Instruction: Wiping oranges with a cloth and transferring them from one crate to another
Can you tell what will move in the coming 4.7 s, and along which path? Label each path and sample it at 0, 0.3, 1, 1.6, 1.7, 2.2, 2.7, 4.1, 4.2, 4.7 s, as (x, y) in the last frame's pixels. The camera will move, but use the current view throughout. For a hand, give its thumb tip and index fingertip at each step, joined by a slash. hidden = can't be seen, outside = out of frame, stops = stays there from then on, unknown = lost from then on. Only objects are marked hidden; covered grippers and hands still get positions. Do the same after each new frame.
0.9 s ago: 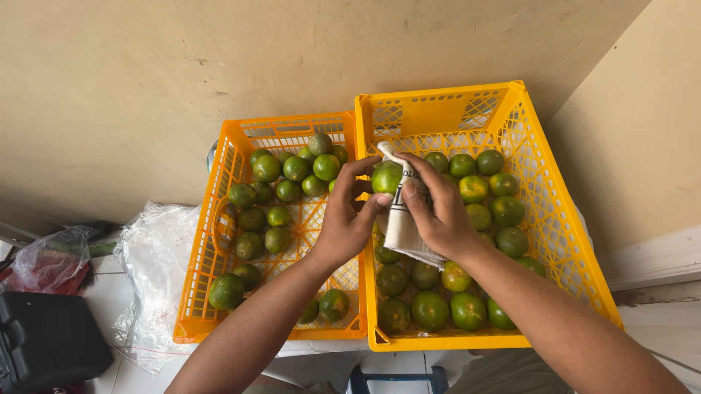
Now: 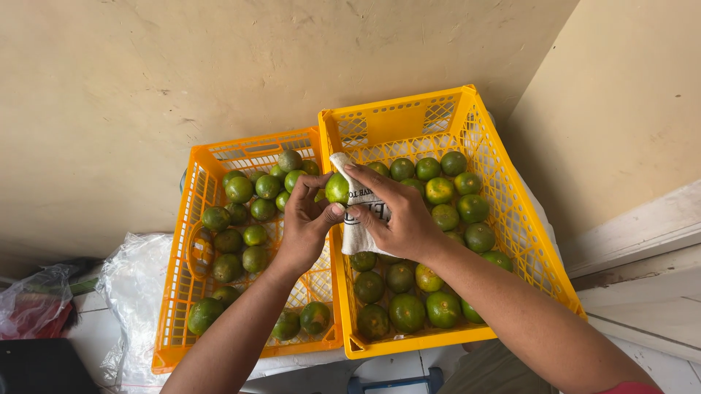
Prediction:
white cloth with black lettering: (361, 210) (370, 212) (358, 215) (364, 212) (368, 217) (366, 216) (357, 223) (360, 224) (360, 218) (361, 226)
left hand: (338, 202)/(333, 185) (342, 204)/(336, 184) (338, 200)/(332, 179) (340, 207)/(337, 168) (337, 206)/(338, 167) (341, 205)/(340, 165) (321, 194)/(331, 183) (332, 195)/(335, 175) stops
right hand: (354, 207)/(346, 166) (363, 193)/(350, 169) (353, 212)/(348, 172) (359, 215)/(358, 177) (366, 211)/(362, 173) (362, 209)/(361, 170) (351, 215)/(344, 175) stops

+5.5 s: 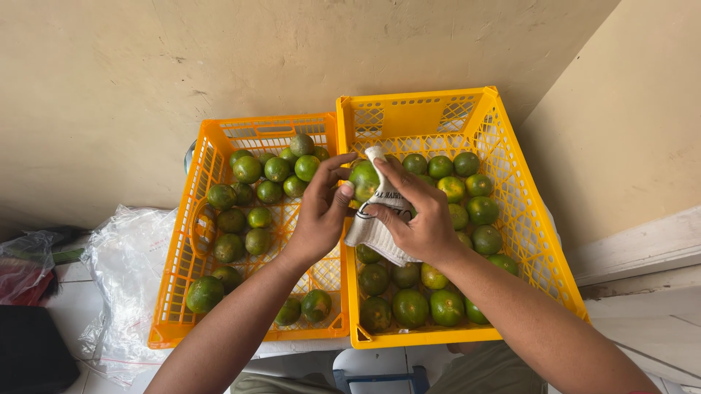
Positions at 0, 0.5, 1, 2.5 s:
left hand: (349, 183)/(354, 154) (366, 203)/(372, 163) (356, 186)/(360, 154) (360, 191)/(351, 173)
right hand: (369, 206)/(375, 159) (379, 191)/(379, 157) (377, 193)/(379, 163) (364, 208)/(368, 172)

